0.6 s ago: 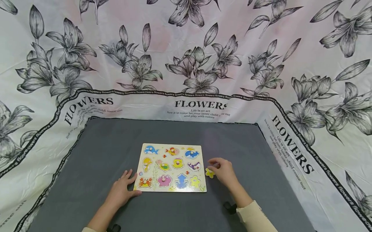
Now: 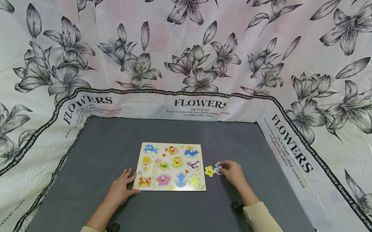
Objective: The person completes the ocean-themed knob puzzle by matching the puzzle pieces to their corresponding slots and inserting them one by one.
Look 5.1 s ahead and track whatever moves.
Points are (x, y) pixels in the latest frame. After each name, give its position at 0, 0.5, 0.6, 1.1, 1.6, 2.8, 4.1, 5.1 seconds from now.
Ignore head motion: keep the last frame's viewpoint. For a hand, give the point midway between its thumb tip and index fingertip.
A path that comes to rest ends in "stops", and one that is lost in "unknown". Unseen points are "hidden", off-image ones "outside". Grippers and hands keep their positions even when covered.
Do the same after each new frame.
blue squid puzzle piece: (219, 169) (219, 167) (219, 165) (207, 162) (185, 175) (179, 180) stops
yellow starfish puzzle piece: (209, 171) (209, 171) (209, 171) (209, 171) (209, 171) (209, 171) (207, 171) (196, 180)
right hand: (221, 166) (222, 164) (222, 163) (209, 161) (187, 171) (181, 178) (209, 169) (197, 178)

